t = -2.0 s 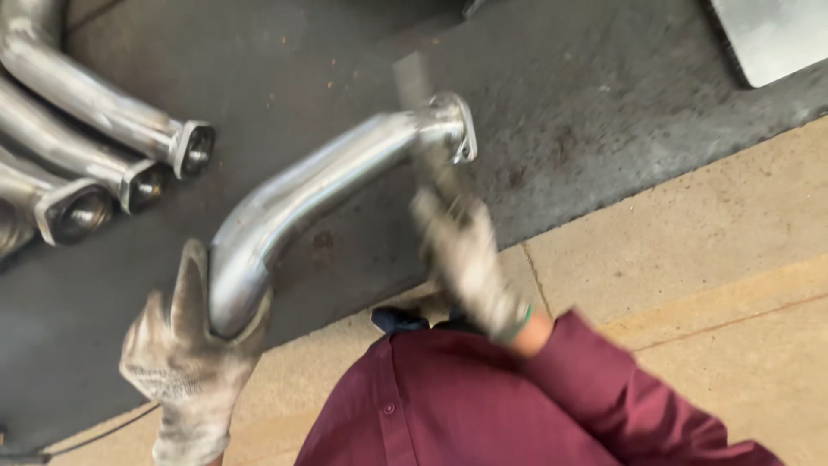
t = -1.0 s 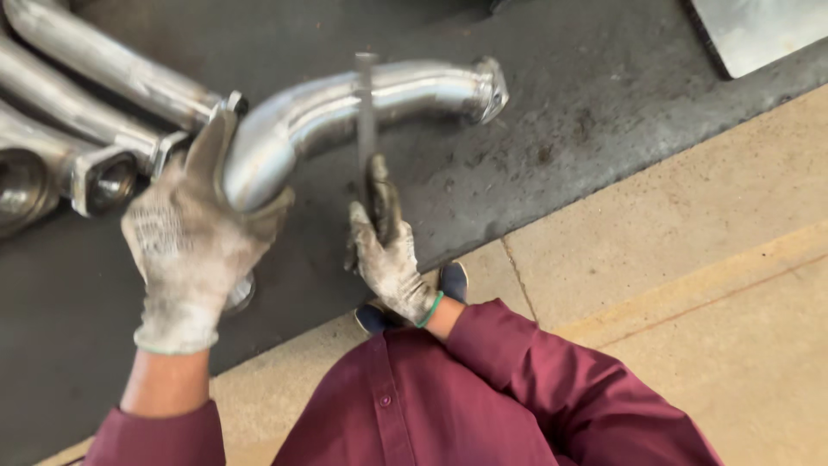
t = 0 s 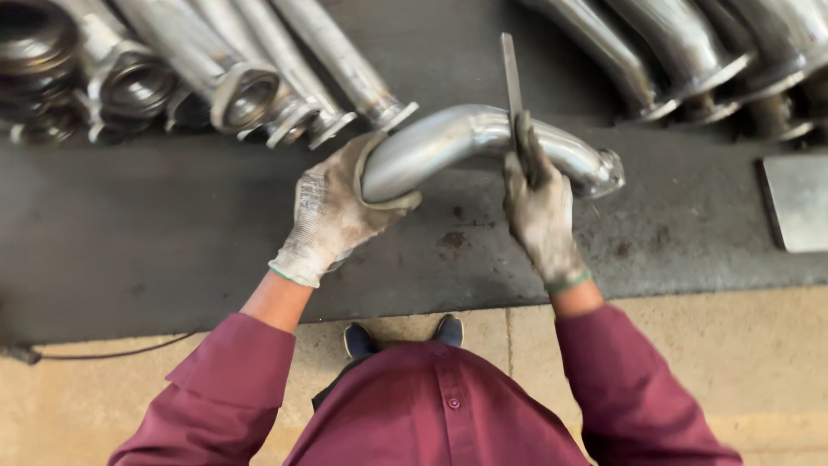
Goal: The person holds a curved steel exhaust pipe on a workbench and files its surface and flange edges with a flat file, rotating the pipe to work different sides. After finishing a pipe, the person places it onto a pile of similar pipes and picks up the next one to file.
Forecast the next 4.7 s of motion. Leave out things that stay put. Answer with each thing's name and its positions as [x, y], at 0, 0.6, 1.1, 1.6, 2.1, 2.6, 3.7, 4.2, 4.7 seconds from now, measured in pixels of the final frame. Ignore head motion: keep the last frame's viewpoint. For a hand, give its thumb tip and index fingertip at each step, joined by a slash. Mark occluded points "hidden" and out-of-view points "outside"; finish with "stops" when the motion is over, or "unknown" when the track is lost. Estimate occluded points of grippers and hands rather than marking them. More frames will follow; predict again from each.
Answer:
flat metal file: [515, 97] [408, 169] [436, 137] [355, 268] [455, 205] [502, 215] [499, 228] [499, 231] [590, 298]
curved steel exhaust pipe: [466, 129] [452, 133] [451, 133] [400, 175] [387, 224] [406, 235] [407, 127] [500, 158] [509, 146]
left hand: [417, 206]/[381, 134] [409, 206]/[374, 148] [404, 206]/[367, 143] [365, 287]/[335, 238] [314, 304]/[317, 261] [307, 250]/[357, 239] [332, 143]/[302, 43] [477, 149]/[443, 55] unknown
right hand: [489, 167]/[499, 128] [438, 221]/[427, 180] [444, 230]/[433, 194] [416, 294]/[398, 260] [460, 288]/[458, 256] [532, 262]/[530, 225] [505, 278]/[513, 237] [501, 272]/[508, 230] [580, 378]/[596, 323]

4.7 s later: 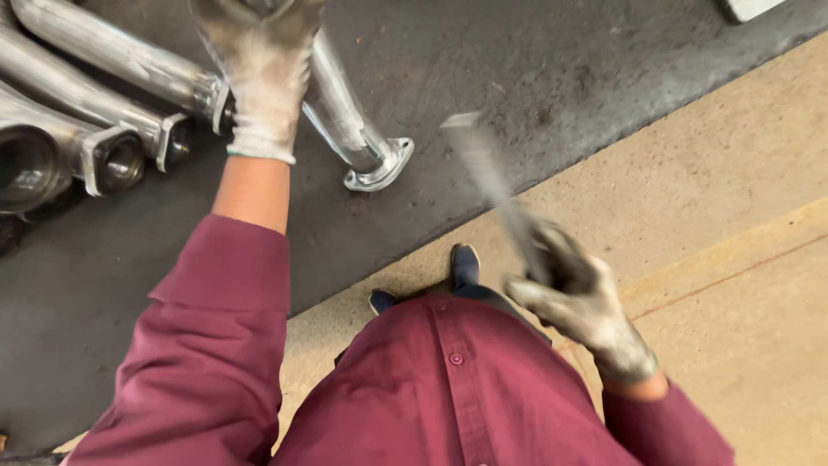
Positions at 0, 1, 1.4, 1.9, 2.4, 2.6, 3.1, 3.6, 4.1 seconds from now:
flat metal file: [497, 192] [435, 146] [434, 214] [451, 121] [494, 187] [477, 203] [432, 226] [472, 45] [524, 78]
curved steel exhaust pipe: [300, 63] [327, 25] [326, 29] [321, 27] [329, 28] [330, 28] [338, 34] [328, 27] outside
right hand: [510, 284]/[518, 214] [482, 233]/[459, 189] [463, 222]/[429, 190] [477, 214]/[459, 202] [521, 264]/[510, 252] [516, 268]/[505, 257] [482, 272]/[459, 242] [498, 159]/[487, 97] [532, 120]/[540, 76]

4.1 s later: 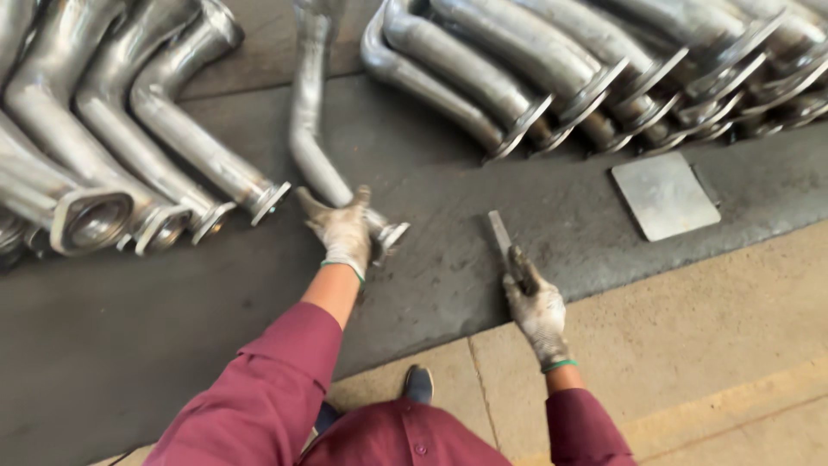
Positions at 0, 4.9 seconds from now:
flat metal file: [503, 243] [455, 335]
curved steel exhaust pipe: [26, 175] [386, 260]
left hand: [370, 185]/[298, 179] [524, 112]/[510, 131]
right hand: [506, 275]/[515, 245] [480, 366]/[477, 326]

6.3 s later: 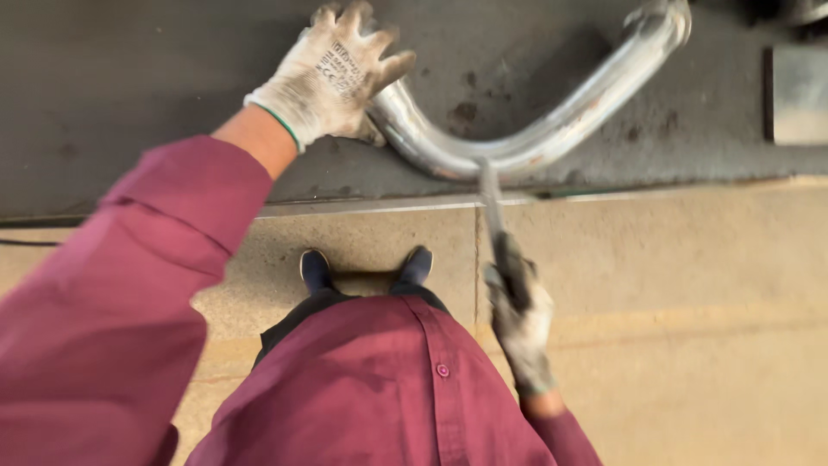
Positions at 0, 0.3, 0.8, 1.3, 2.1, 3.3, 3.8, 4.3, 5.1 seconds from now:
flat metal file: [495, 220] [521, 146] [515, 180] [439, 192] [460, 190] [524, 159] [599, 143] [610, 115] [617, 107]
curved steel exhaust pipe: [505, 158] [484, 177] [479, 178] [496, 174] [499, 173] [495, 178] [446, 168] [447, 154] [447, 156]
left hand: [386, 136]/[408, 45] [387, 168]/[408, 79] [387, 170]/[412, 75] [391, 168]/[416, 73] [400, 146]/[421, 76] [492, 193]/[493, 127] [432, 200]/[453, 129] [443, 181]/[448, 119] [441, 182]/[449, 121]
right hand: [489, 276]/[505, 243] [487, 230]/[502, 209] [476, 240]/[483, 236] [449, 244]/[470, 232] [454, 258]/[474, 225] [559, 233]/[570, 192] [591, 212]/[593, 190] [600, 198]/[622, 158] [612, 179]/[628, 138]

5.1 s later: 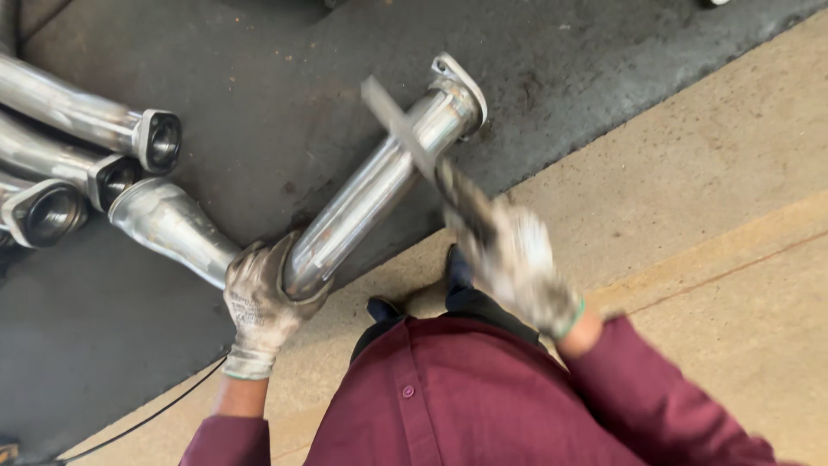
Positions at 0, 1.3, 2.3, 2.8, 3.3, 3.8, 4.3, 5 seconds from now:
flat metal file: [411, 142] [419, 187] [412, 104] [414, 118] [439, 107] [437, 116] [434, 108] [355, 142]
curved steel exhaust pipe: [313, 259] [316, 259] [263, 186] [268, 176] [273, 180] [282, 183] [272, 176] [189, 140]
left hand: [325, 280]/[292, 234] [325, 280]/[289, 234] [265, 251]/[229, 178] [267, 250]/[240, 176] [267, 252]/[245, 181] [273, 259]/[252, 194] [259, 242]/[222, 172] [202, 210]/[119, 130]
right hand: [455, 212]/[448, 162] [458, 225]/[450, 179] [419, 193]/[417, 165] [419, 210]/[431, 165] [437, 197]/[448, 145] [431, 166]/[440, 110] [423, 199]/[440, 151] [363, 215]/[371, 178]

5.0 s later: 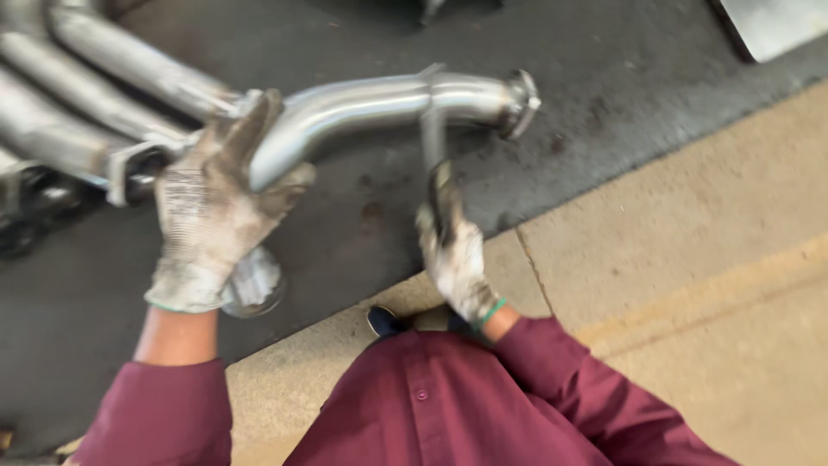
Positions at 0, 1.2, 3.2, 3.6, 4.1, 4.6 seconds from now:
flat metal file: [436, 142] [373, 196] [472, 238] [581, 272] [426, 232] [464, 146]
curved steel exhaust pipe: [317, 114] [284, 213] hidden [344, 47] [365, 51] [358, 49]
left hand: [313, 181]/[260, 96] [204, 299]/[204, 262] unknown
right hand: [433, 211]/[444, 177] [424, 235]/[411, 194] [496, 319]/[509, 264] [563, 317]/[578, 281] [491, 295]/[471, 248] [492, 255]/[470, 198]

